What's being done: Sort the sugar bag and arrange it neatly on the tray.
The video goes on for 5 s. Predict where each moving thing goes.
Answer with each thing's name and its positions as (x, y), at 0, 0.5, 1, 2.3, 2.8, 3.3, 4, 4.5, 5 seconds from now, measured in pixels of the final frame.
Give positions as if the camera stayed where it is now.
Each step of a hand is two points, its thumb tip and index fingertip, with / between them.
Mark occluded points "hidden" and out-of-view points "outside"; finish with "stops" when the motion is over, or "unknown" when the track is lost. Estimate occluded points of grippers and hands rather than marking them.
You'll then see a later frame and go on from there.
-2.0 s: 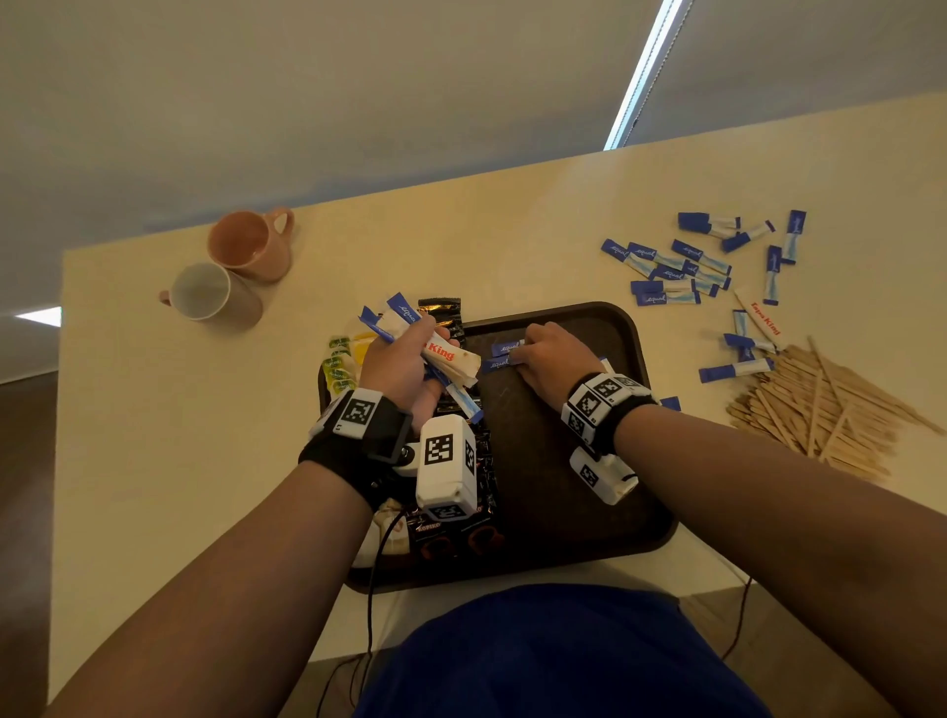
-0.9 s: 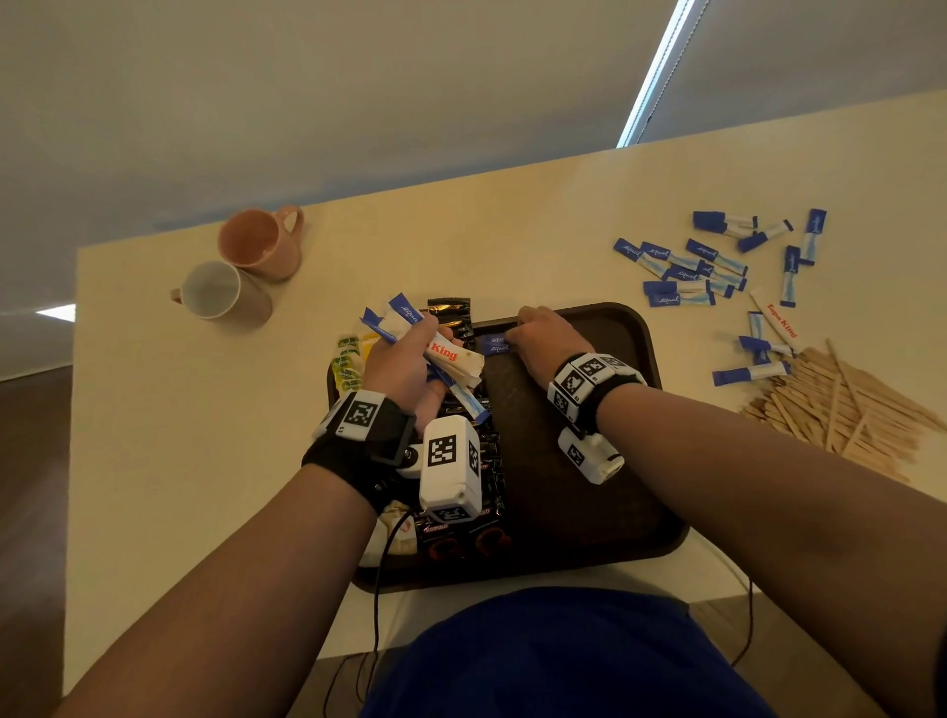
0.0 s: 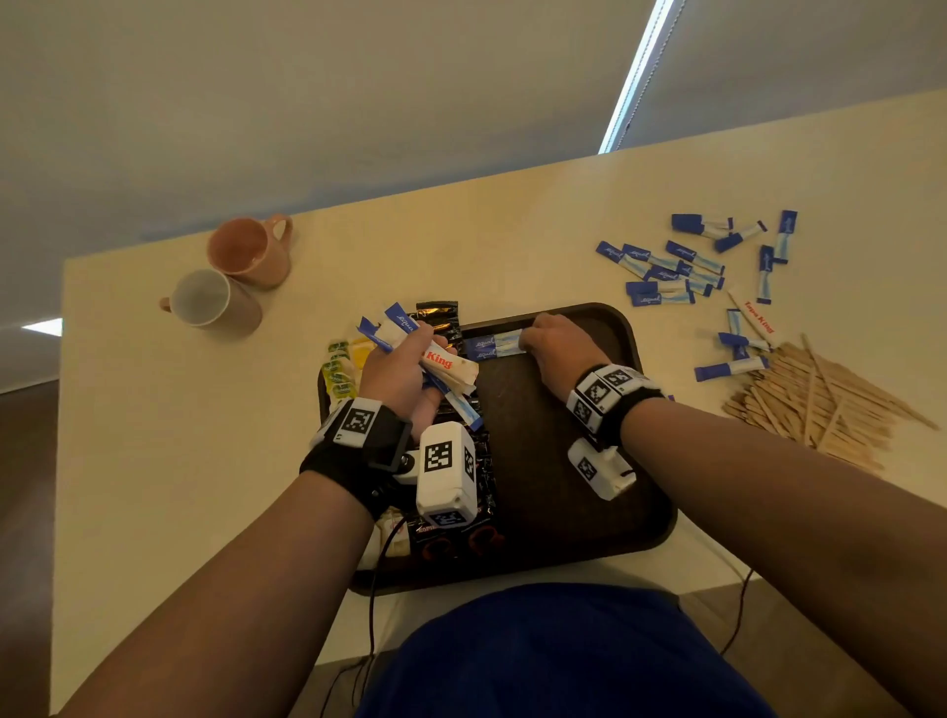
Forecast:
bunch of blue and white sugar sachets: (423, 360) (455, 365) (431, 367) (418, 362) (422, 362) (447, 372) (426, 381) (427, 382) (422, 391)
blue sugar sachet: hidden (630, 419) (542, 392) (502, 382) (494, 366) (503, 368) stops
blue sugar sachet: (605, 369) (605, 369) (605, 369) (605, 369) (605, 369) (599, 365) (556, 402) (530, 407) (489, 376)
left hand: (431, 331)/(434, 337) (467, 340)/(468, 346) (443, 339)/(443, 346) (425, 335)/(429, 342) (430, 335)/(432, 341) (455, 347)/(457, 349) (432, 354)/(432, 357) (434, 355)/(436, 359) (425, 364)/(427, 367)
right hand: (532, 354)/(522, 347) (619, 418)/(621, 398) (535, 389)/(539, 374) (518, 373)/(519, 378) (506, 361)/(506, 361) (607, 369)/(612, 364) (569, 378)/(565, 381) (531, 399)/(535, 393) (499, 369)/(499, 368)

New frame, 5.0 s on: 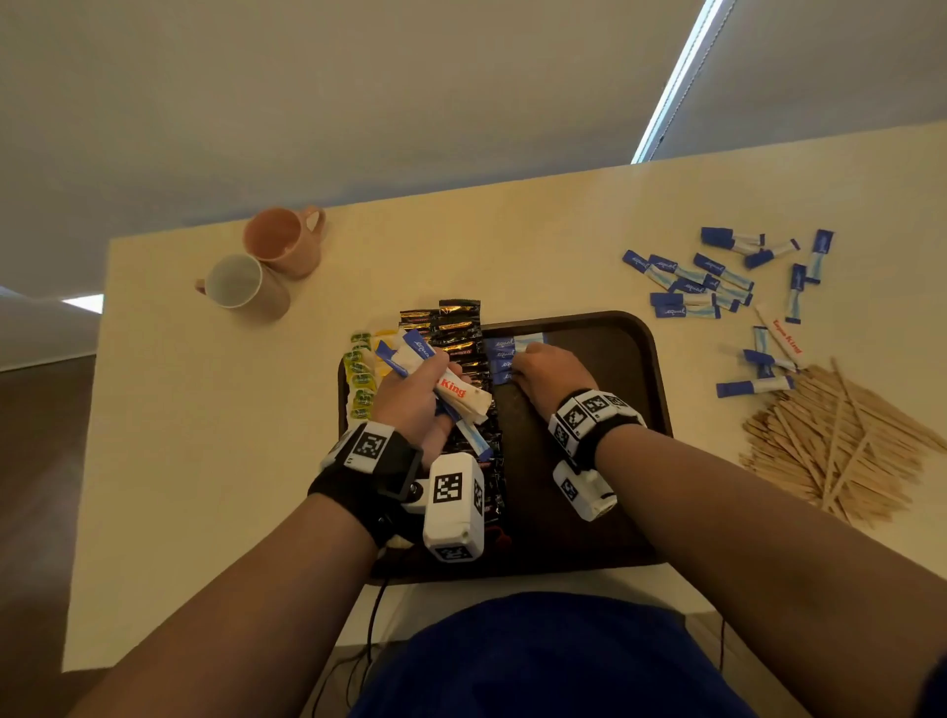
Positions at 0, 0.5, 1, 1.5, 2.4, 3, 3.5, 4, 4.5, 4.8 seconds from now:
bunch of blue and white sugar sachets: (440, 385) (448, 380) (446, 379) (459, 363) (458, 359) (466, 361) (461, 364) (458, 366) stops
blue sugar sachet: (506, 376) hidden hidden hidden (527, 375) stops
white sugar sachet with red lettering: hidden hidden (474, 378) (484, 364) (604, 366) (629, 358) (624, 354) (624, 354) (620, 340) (632, 337)
white sugar sachet with red lettering: hidden hidden hidden hidden (604, 378) (621, 389) (606, 370) (587, 384) (607, 350) (616, 346)
left hand: (445, 359)/(446, 362) (455, 353)/(461, 361) (455, 349)/(478, 366) (455, 325)/(473, 348) (447, 321)/(457, 341) (459, 329)/(464, 343) (450, 329)/(469, 351) (450, 328)/(456, 346) (446, 328)/(454, 342) (444, 327)/(450, 340)
right hand: (517, 370)/(517, 370) (469, 361)/(476, 360) (476, 390)/(482, 381) (497, 382)/(498, 373) (609, 394)/(618, 384) (643, 378)/(650, 408) (616, 401)/(628, 397) (597, 401)/(606, 401) (613, 370)/(620, 353) (616, 364)/(625, 359)

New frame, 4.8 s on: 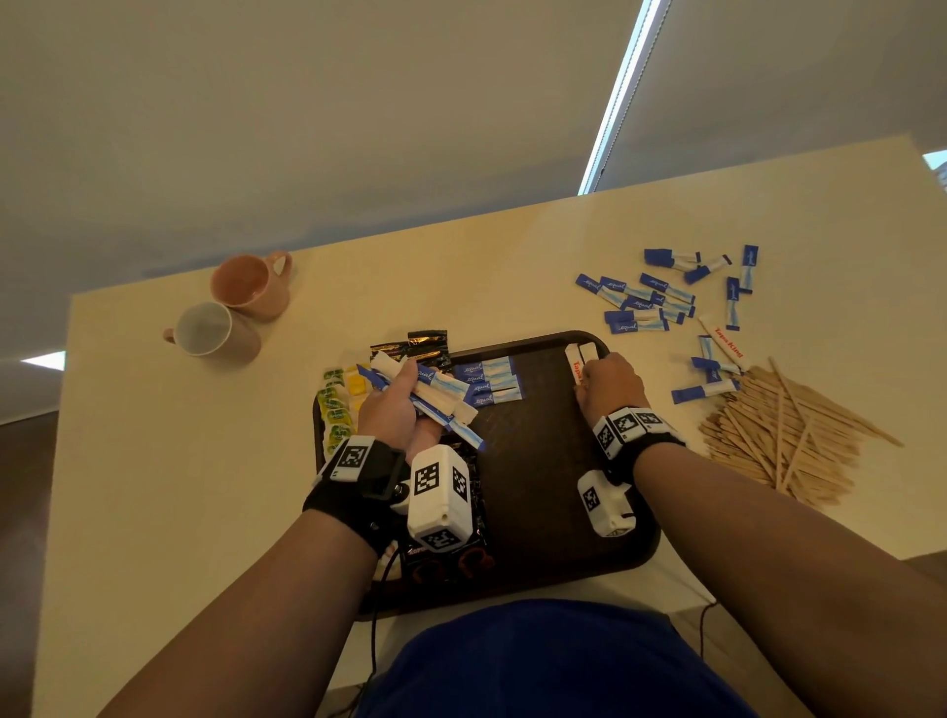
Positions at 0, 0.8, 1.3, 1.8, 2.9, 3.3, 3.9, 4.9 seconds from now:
bunch of blue and white sugar sachets: (425, 392) (433, 396) (413, 417) (416, 413) (425, 399) (421, 401) (420, 403) (411, 406)
white sugar sachet with red lettering: (590, 354) (588, 382) stops
white sugar sachet with red lettering: (576, 364) (573, 374) (570, 385) stops
blue sugar sachet: hidden (464, 373) (493, 415) stops
white sugar sachet with red lettering: hidden (434, 389) (415, 407) (419, 406) (493, 357) (575, 375) (551, 364) (546, 365)
left hand: (413, 358)/(421, 370) (427, 364)/(442, 377) (407, 384)/(415, 388) (411, 380)/(423, 386) (430, 380)/(444, 371) (425, 380)/(439, 372) (424, 382)/(438, 373) (416, 386)/(431, 378)
right hand: (579, 380)/(587, 375) (468, 380)/(468, 373) (507, 404)/(509, 401) (507, 406)/(511, 399) (509, 379)/(517, 374) (598, 399)/(600, 377) (525, 400)/(538, 397) (552, 365)/(562, 361)

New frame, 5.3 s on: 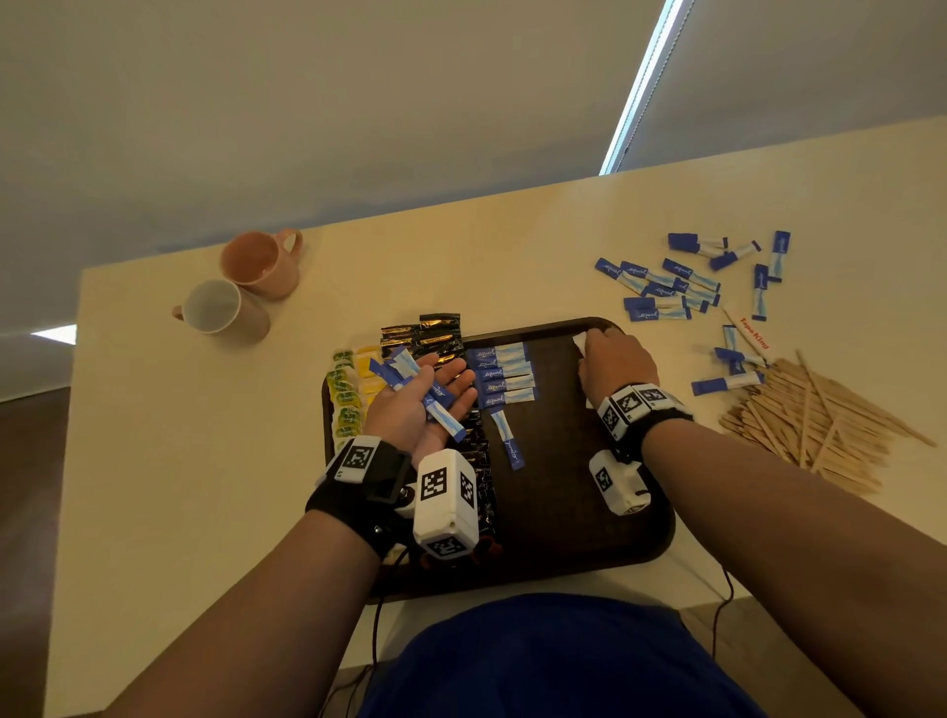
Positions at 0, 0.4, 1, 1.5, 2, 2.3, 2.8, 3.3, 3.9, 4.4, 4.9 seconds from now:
white sugar sachet with red lettering: (582, 342) (596, 363) (596, 363) (595, 345) (586, 349) (594, 366) stops
blue sugar sachet: (507, 440) (504, 429) (532, 422) (532, 422) (532, 422) (534, 427) (542, 410) (538, 348) (562, 356) (562, 356) (540, 350)
right hand: (582, 355)/(587, 343) (498, 447)/(515, 432) (550, 403)/(564, 404) (585, 387)/(584, 349) (554, 394)/(544, 370) (543, 446)/(519, 431) (542, 411)/(539, 402) (549, 338)/(550, 334) (591, 375)/(592, 368) (589, 389)/(589, 369) (558, 352)/(559, 347)

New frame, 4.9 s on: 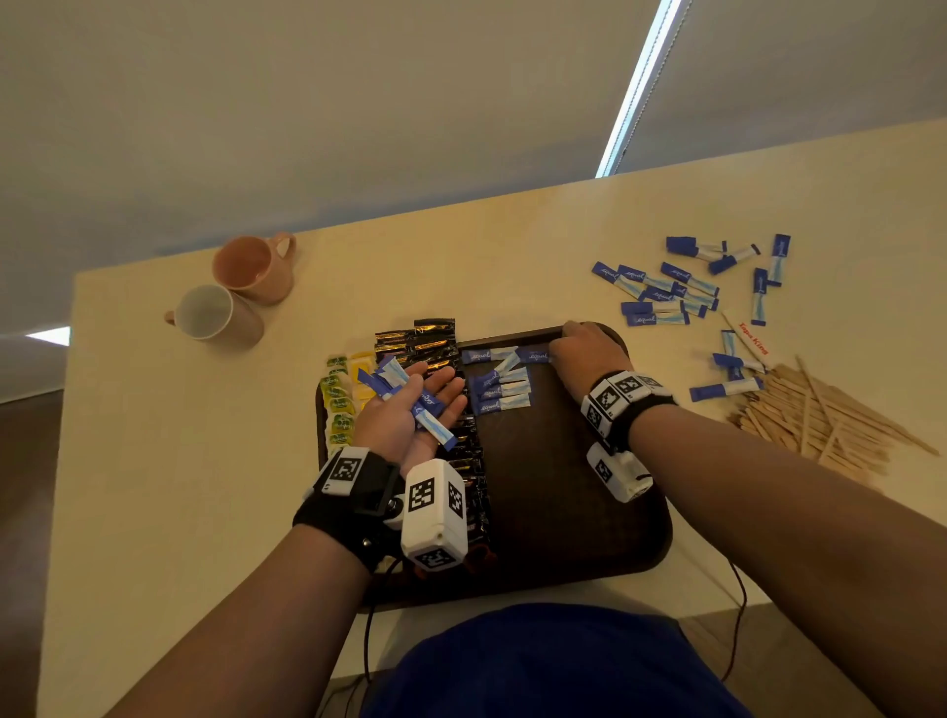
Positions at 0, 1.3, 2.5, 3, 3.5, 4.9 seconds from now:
bunch of blue and white sugar sachets: (408, 397) (400, 396) (404, 399) (411, 399) (404, 375) (400, 382)
blue sugar sachet: hidden hidden hidden (442, 426) (451, 390) (535, 360)
left hand: (416, 378)/(430, 370) (409, 379)/(423, 369) (411, 380)/(425, 372) (419, 382)/(430, 374) (427, 360)/(436, 353) (414, 367)/(425, 360)
right hand: (554, 358)/(555, 352) (510, 361)/(502, 356) (550, 340)/(548, 342) (532, 348)/(535, 353) (461, 405)/(462, 385) (549, 352)/(549, 351)

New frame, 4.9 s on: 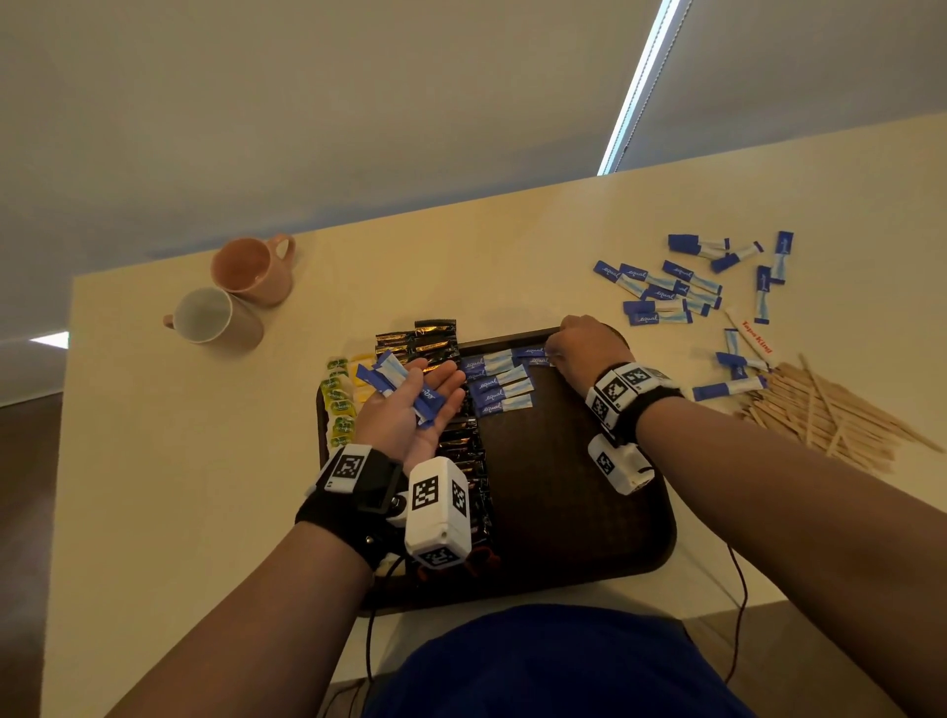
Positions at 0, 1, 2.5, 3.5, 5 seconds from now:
bunch of blue and white sugar sachets: (401, 385) (393, 390) (428, 422) (418, 390) (403, 371)
blue sugar sachet: (537, 361) (573, 362) hidden hidden hidden
blue sugar sachet: hidden hidden (461, 422) (478, 398) (481, 385)
left hand: (415, 369)/(427, 362) (407, 374)/(419, 367) (435, 401)/(472, 409) (452, 396)/(444, 416) (448, 382)/(438, 403)
right hand: (551, 353)/(551, 352) (512, 384)/(503, 372) (451, 382)/(453, 381) (498, 364)/(494, 354) (505, 368)/(507, 359)

